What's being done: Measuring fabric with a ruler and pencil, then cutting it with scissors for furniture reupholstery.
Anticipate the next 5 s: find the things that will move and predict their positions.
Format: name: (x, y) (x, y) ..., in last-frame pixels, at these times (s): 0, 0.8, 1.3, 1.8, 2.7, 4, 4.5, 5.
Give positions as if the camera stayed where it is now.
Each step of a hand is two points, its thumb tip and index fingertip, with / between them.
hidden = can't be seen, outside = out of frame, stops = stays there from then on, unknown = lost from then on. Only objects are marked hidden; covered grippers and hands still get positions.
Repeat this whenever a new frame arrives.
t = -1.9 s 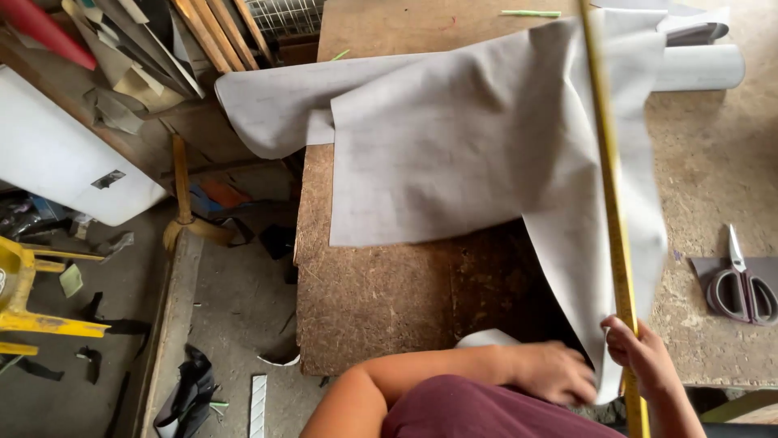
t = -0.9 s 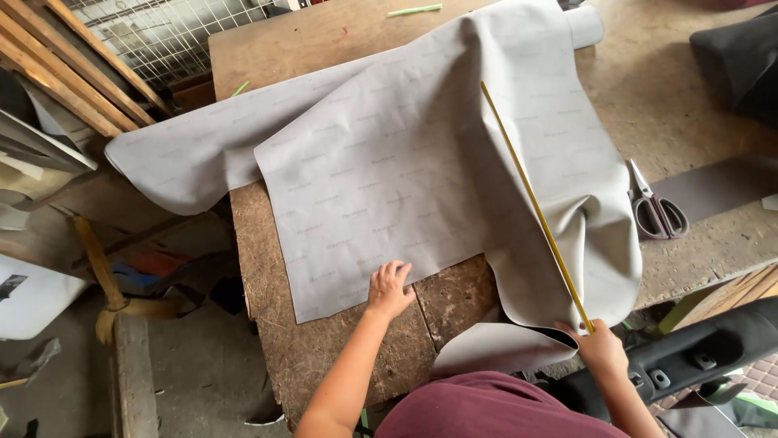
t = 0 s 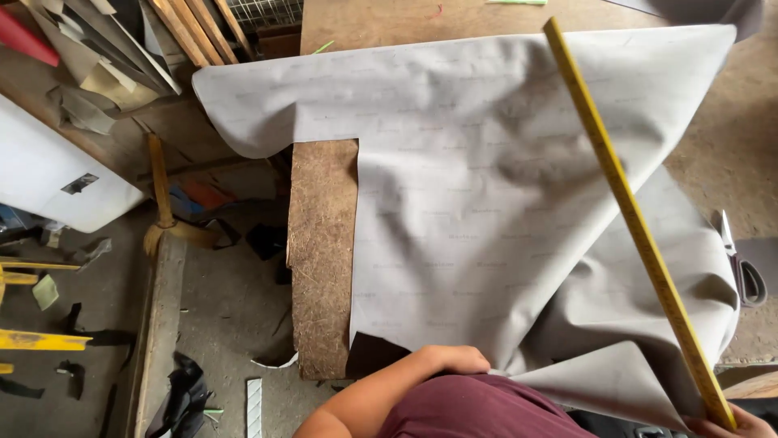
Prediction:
yellow ruler: (641, 231) (590, 187) (596, 193) (602, 199) (539, 203) stops
large grey upholstery fabric sheet: (511, 195) (501, 194) (511, 199) (524, 215) (503, 150) (491, 172) (499, 213) (519, 222)
left hand: (485, 370)/(478, 379) (452, 353)/(444, 366) (470, 369)/(458, 371) (443, 378)/(430, 373) (431, 93)/(422, 69) (335, 162)/(317, 141) (349, 305)/(333, 299) (361, 315)/(340, 310)
right hand: (685, 419)/(693, 405) (677, 352)/(676, 342) unknown

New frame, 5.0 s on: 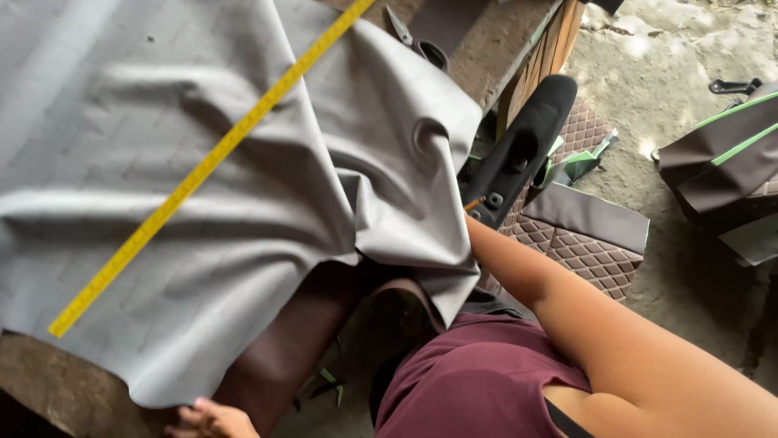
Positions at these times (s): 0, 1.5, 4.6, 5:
yellow ruler: (225, 148) (225, 148) (177, 16) (208, 46)
large grey upholstery fabric sheet: (231, 170) (209, 218) (224, 165) (224, 165)
orange pencil: (474, 204) (454, 179) hidden hidden
left hand: (208, 389)/(185, 407) (170, 368)/(170, 372) (77, 345)/(17, 382) (211, 327)/(178, 348)
right hand: (514, 183)/(530, 190) (447, 190)/(444, 180) (287, 20)/outside (257, 58)/(268, 44)

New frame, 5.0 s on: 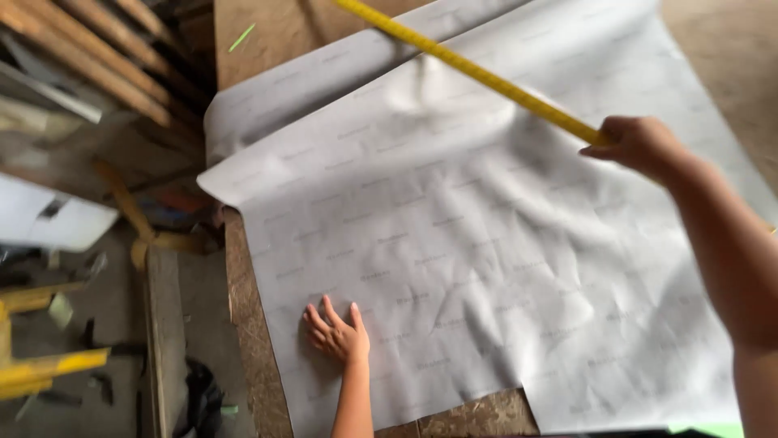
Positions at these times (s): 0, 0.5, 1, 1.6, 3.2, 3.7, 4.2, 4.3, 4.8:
yellow ruler: (547, 112) outside outside outside hidden outside outside outside outside
left hand: (352, 304)/(323, 297) (405, 314)/(405, 308) outside outside outside outside outside outside outside
right hand: (583, 154)/(602, 148) outside outside outside unknown

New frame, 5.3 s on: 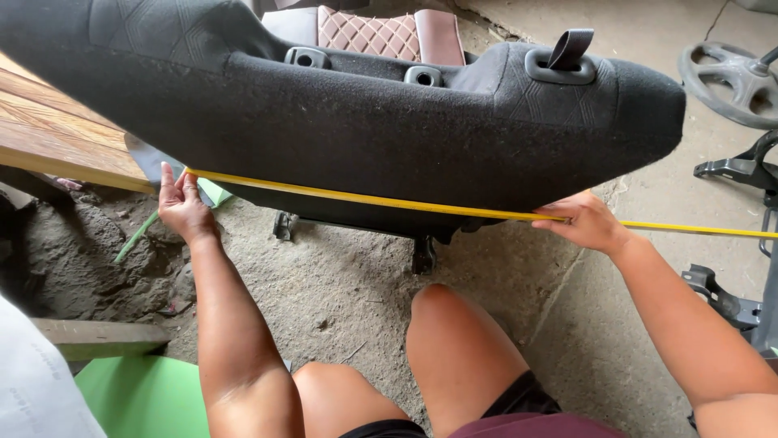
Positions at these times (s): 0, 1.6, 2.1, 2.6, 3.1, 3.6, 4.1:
yellow ruler: (486, 213) (401, 225) (283, 199) hidden hidden outside outside
left hand: (190, 172)/(160, 162) (306, 375)/(323, 359) outside unknown

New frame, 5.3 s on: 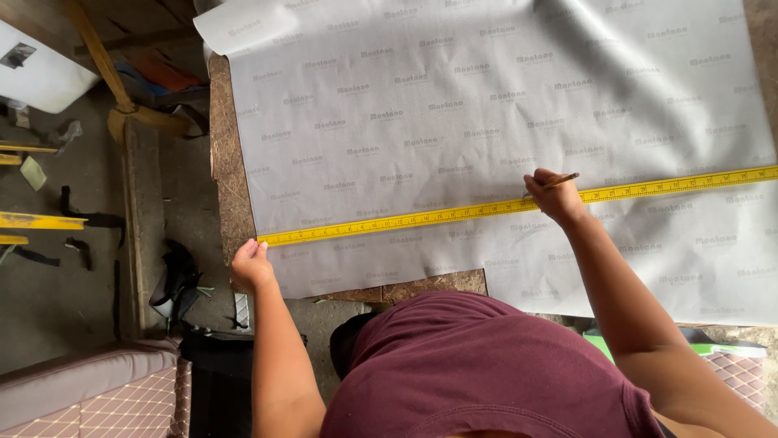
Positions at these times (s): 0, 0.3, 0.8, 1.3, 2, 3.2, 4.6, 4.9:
yellow ruler: (523, 204) (520, 200) (492, 181) (503, 47) (509, 61) (511, 161) (469, 239) (470, 238)
orange pencil: (553, 184) (554, 185) (618, 195) (588, 121) (548, 20) (591, 186) (500, 340) (507, 350)
left hand: (267, 242)/(252, 237) (265, 243)/(251, 238) (266, 209)/(258, 203) (250, 107)/(237, 98) (250, 104)/(235, 98) (399, 181)/(393, 150) (463, 165)/(453, 114) (462, 156)/(454, 122)
right hand: (528, 180)/(534, 192) (527, 175)/(534, 187) (589, 173)/(593, 163) (545, 48)/(552, 26) (521, 30)/(520, 33) (546, 169)/(568, 173) (485, 301)/(495, 312) (486, 310)/(497, 320)

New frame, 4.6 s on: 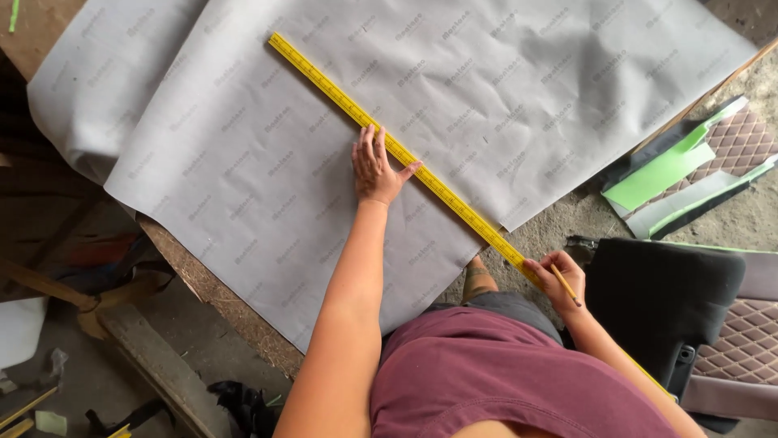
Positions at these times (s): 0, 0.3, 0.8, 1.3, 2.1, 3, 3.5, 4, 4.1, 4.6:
yellow ruler: (474, 220) (474, 218) (466, 208) (415, 165) (421, 167) (468, 149) (460, 135) (437, 120) (438, 120) (463, 146)
orange pencil: (564, 283) (575, 287) (575, 272) (342, 8) (387, 37) (585, 264) (585, 147) (336, 4) (359, 16) (598, 234)
left hand: (422, 163)/(382, 128) (416, 157)/(387, 134) (416, 152)/(386, 131) (419, 157)/(391, 136) (421, 157)/(390, 135) (439, 117)/(404, 78) (446, 119)/(406, 81) (441, 125)/(401, 84) stops
right hand: (526, 260)/(541, 262) (532, 265)/(547, 267) (542, 249)/(556, 245) (315, 23)/(322, 33) (369, 23)/(362, 20) (557, 260)/(569, 248) (561, 135)/(569, 133) (324, 0)/(323, 9) (346, 13)/(350, 27) (587, 234)/(579, 230)

